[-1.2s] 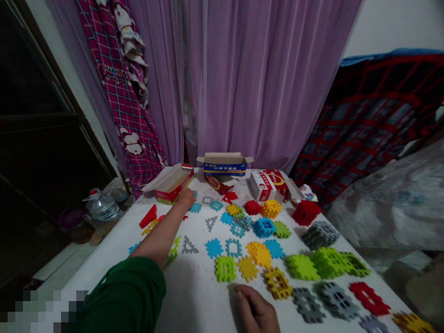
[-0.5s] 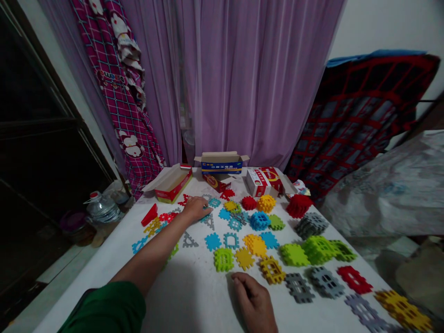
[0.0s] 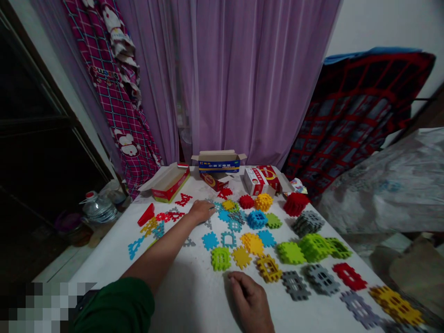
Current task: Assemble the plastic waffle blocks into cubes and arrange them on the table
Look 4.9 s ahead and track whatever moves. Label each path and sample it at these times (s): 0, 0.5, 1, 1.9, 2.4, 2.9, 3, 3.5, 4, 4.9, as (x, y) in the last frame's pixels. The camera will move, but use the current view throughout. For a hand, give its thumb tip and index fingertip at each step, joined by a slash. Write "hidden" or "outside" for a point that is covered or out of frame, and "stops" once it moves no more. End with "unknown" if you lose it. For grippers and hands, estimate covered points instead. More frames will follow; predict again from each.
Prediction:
grey triangular waffle piece: (189, 242) hidden hidden (192, 241) (190, 237) (192, 238) (190, 237) (183, 232) (176, 228) (176, 228)
blue square waffle frame: (201, 211) (199, 217) (199, 217) (199, 217) (199, 217) (199, 217) (199, 217) (199, 217) (197, 221) (198, 231)
left hand: (215, 210)/(215, 209) (192, 235)/(198, 229) (201, 242)/(204, 233) (200, 254)/(202, 243) (188, 239)/(192, 230) (192, 241)/(194, 235) (184, 238)/(189, 232) (199, 223)/(197, 213) (198, 227)/(199, 223) (179, 210)/(176, 211)

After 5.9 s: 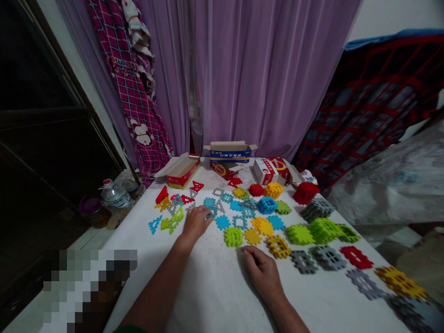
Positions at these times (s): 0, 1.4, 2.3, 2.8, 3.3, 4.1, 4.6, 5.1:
blue square waffle frame: (210, 215) (247, 240) (223, 219) (239, 220) stops
left hand: (212, 217)/(213, 215) (242, 237)/(238, 238) (222, 212)/(219, 217) (232, 215)/(227, 222) (236, 221)/(228, 227) (232, 224)/(235, 216) (234, 222)/(236, 216) (208, 207)/(208, 202)
right hand: (244, 252)/(239, 254) (257, 245)/(257, 254) (251, 248)/(246, 252) stops

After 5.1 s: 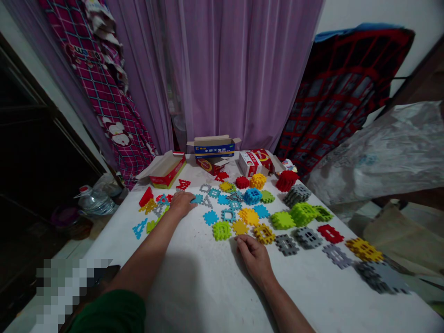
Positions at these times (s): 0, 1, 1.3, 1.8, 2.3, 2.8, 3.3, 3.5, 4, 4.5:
solid blue square waffle piece: (197, 199) (197, 216) (197, 216) (197, 216) (196, 218) (196, 207) (207, 207) stops
blue square waffle frame: (214, 192) (214, 192) (214, 192) (214, 192) (214, 192) (214, 192) (214, 192) (215, 192) (208, 189) (190, 209)
left hand: (196, 204)/(196, 200) (198, 205)/(202, 202) (204, 201)/(208, 201) (203, 202)/(210, 200) (198, 211)/(197, 204) (197, 215)/(199, 200) (207, 200)/(209, 195) (210, 197)/(213, 195) (205, 188)/(205, 188) (185, 205)/(186, 208)

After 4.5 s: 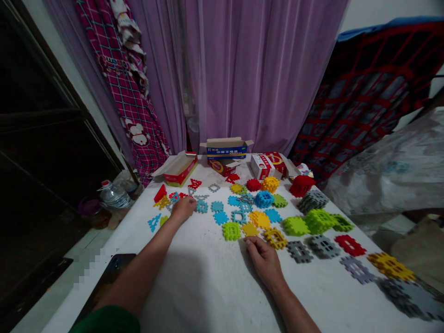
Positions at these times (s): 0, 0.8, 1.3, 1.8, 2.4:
blue square waffle frame: (201, 207) (202, 209) (234, 210) (238, 215) (239, 216)
left hand: (196, 203)/(197, 206) (199, 215)/(198, 207) (231, 217)/(231, 206) (235, 220)/(234, 210) (231, 210)/(234, 207)

